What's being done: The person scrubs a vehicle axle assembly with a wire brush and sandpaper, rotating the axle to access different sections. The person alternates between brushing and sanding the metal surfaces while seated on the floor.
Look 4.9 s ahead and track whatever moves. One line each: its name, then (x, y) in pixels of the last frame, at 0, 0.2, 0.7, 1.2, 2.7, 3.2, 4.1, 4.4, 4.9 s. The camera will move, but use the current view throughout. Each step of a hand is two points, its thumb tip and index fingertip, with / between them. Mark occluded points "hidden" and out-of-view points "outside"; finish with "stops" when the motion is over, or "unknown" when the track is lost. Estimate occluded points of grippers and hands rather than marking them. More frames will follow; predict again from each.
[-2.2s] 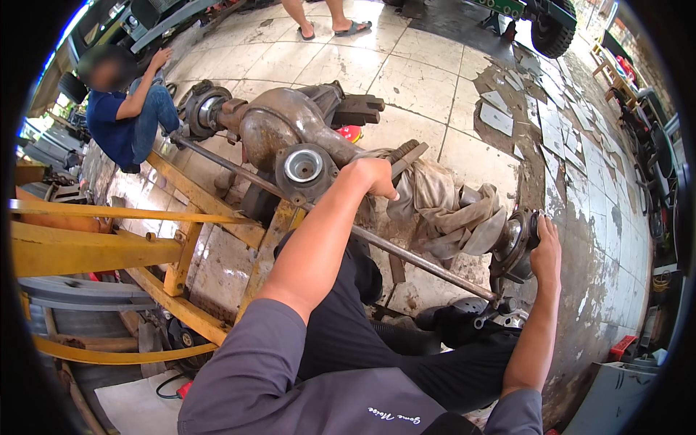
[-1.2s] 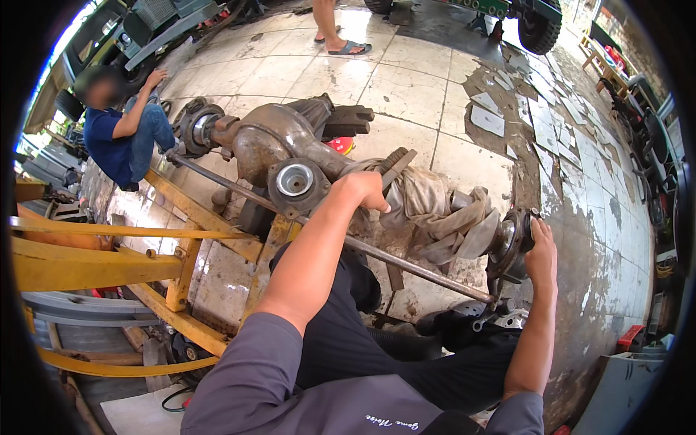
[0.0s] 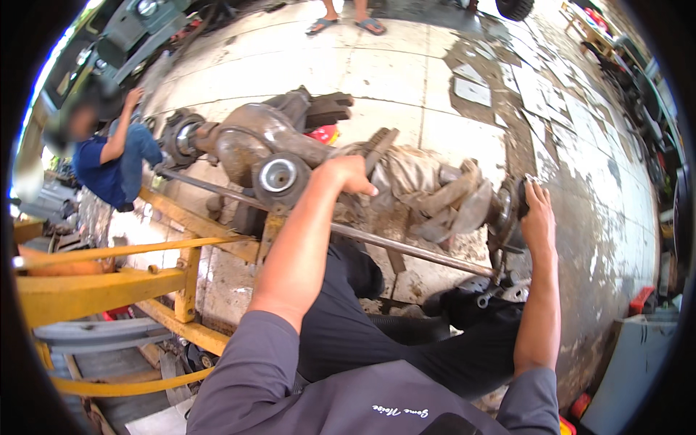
reddish-brown sandpaper: (527, 185) (527, 187) (527, 181) (522, 183) (527, 186) (523, 171) (523, 169) (514, 171) (532, 172)
right hand: (535, 214)/(531, 182) (537, 214)/(531, 183) (535, 210)/(528, 180) (536, 212)/(528, 181) (536, 214)/(534, 184) (529, 189)/(527, 173) (526, 175)/(524, 172) (521, 172)/(522, 171) (534, 174)/(536, 172)

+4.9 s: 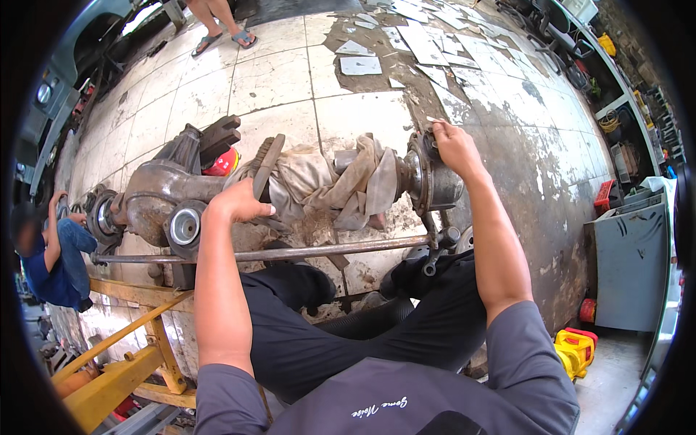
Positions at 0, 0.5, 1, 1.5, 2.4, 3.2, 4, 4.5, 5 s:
reddish-brown sandpaper: (435, 123) (449, 132) (449, 133) (452, 134) (453, 135) (452, 133) (463, 139) (461, 143) (452, 143)
right hand: (437, 124)/(440, 122) (460, 130)/(456, 142) (453, 136)/(449, 147) (453, 138)/(448, 147) (451, 139)/(443, 147) (454, 136)/(448, 143) (456, 135)/(451, 137) (463, 125)/(457, 127) (453, 149)/(450, 141)

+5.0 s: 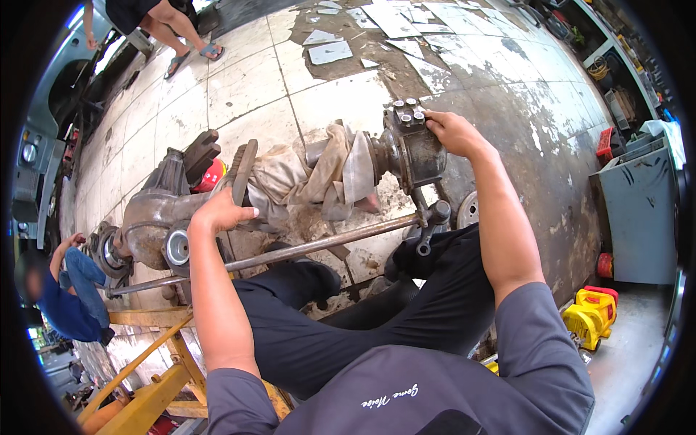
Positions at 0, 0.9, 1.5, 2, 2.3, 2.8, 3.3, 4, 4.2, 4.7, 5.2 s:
reddish-brown sandpaper: (427, 113) (437, 127) (431, 114) (428, 115) (430, 114) (427, 114) (425, 111) (425, 122) (418, 115) (419, 112) (423, 121)
left hand: (256, 213)/(244, 198) (259, 214)/(243, 199) (261, 207)/(245, 199) (258, 209)/(243, 196) (258, 210)/(243, 195) (258, 210)/(240, 194) (258, 211)/(245, 191) (254, 214)/(236, 190) (254, 212)/(233, 188) (256, 210)/(237, 189) (258, 210)/(241, 187)
right hand: (429, 120)/(426, 112) (456, 150)/(433, 120) (448, 139)/(425, 109) (447, 140)/(424, 111) (447, 144)/(426, 112) (443, 149)/(426, 113) (443, 138)/(422, 110) (442, 151)/(425, 118) (441, 147)/(417, 112) (431, 126)/(421, 114) (435, 139)/(428, 121)

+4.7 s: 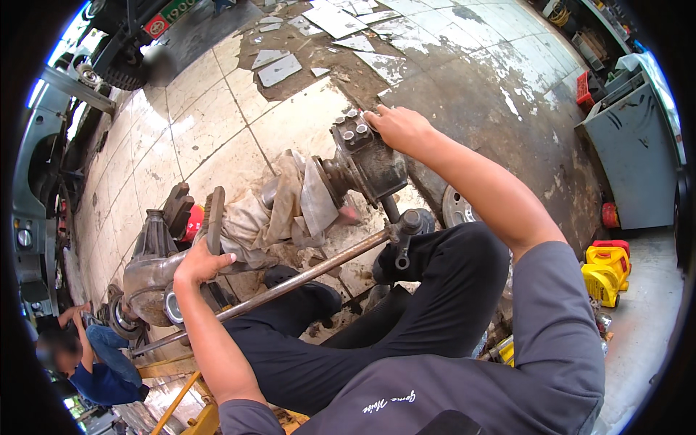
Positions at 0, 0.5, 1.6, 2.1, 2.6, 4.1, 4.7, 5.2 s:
reddish-brown sandpaper: (369, 117) (374, 126) (386, 125) (392, 124) (406, 133) (386, 124) stops
right hand: (384, 129)/(372, 119) (391, 142)/(380, 124) (406, 150)/(394, 114) (413, 150)/(393, 114) (412, 153)/(386, 139) (404, 158)/(398, 120) (411, 146)/(398, 111) (409, 151)/(394, 113)

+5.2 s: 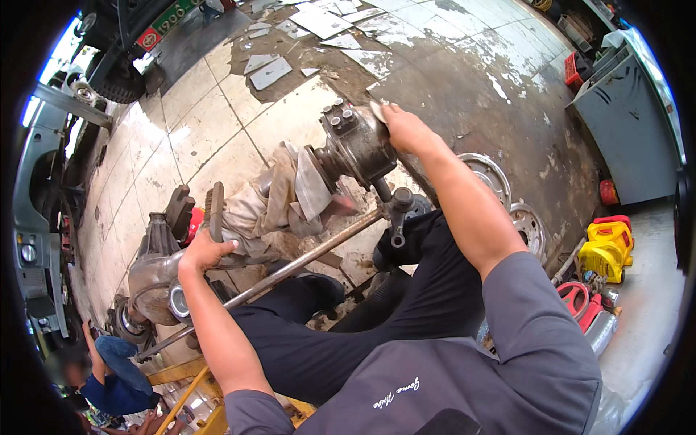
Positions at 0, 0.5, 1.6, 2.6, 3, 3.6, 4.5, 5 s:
wooden wire brush: (215, 210) (215, 210) (215, 209) (272, 159) (190, 141) (73, 222) (211, 206) (261, 202)
reddish-brown sandpaper: (377, 111) (381, 112) (386, 102) (384, 103) (379, 102) (381, 98) (377, 95) (353, 95)
dirty beige cloth strap: (274, 197) (274, 197) (274, 197) (270, 210) (252, 204) (186, 239) (197, 251) (204, 250)
left hand: (236, 245)/(223, 233) (237, 245)/(222, 234) (237, 239)/(226, 239) (288, 204)/(258, 188) (210, 189)/(185, 178) (102, 251)/(87, 245) (224, 229)/(208, 232) (273, 216)/(289, 225)
right hand: (398, 136)/(382, 101) (397, 136)/(384, 100) (400, 132)/(390, 96) (400, 120)/(379, 91) (394, 120)/(372, 91) (394, 115)/(371, 85) (393, 111)/(365, 77) (376, 111)/(347, 77)

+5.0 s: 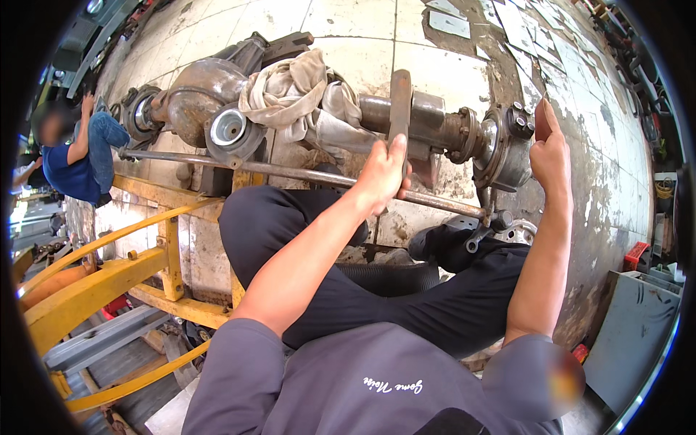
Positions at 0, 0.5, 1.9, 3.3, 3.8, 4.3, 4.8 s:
wooden wire brush: (400, 112) (381, 128) (481, 146) stops
reddish-brown sandpaper: (542, 119) (547, 123) (555, 126) (560, 133) (560, 135) (559, 133) (555, 131)
dirty beige cloth strap: (297, 101) (297, 101) (300, 95) (322, 100) (307, 90) (329, 99) (317, 96)
left hand: (401, 133)/(400, 152) (378, 156)/(383, 174) (339, 136)/(338, 119) (397, 104)/(394, 94) (342, 53)/(340, 63) (393, 128)/(396, 103) (393, 90)/(389, 74)
right hand: (546, 146)/(547, 103) (549, 148)/(552, 105) (554, 149)/(560, 107) (561, 155)/(567, 115) (560, 158)/(565, 119) (559, 157)/(564, 115) (556, 154)/(562, 115)

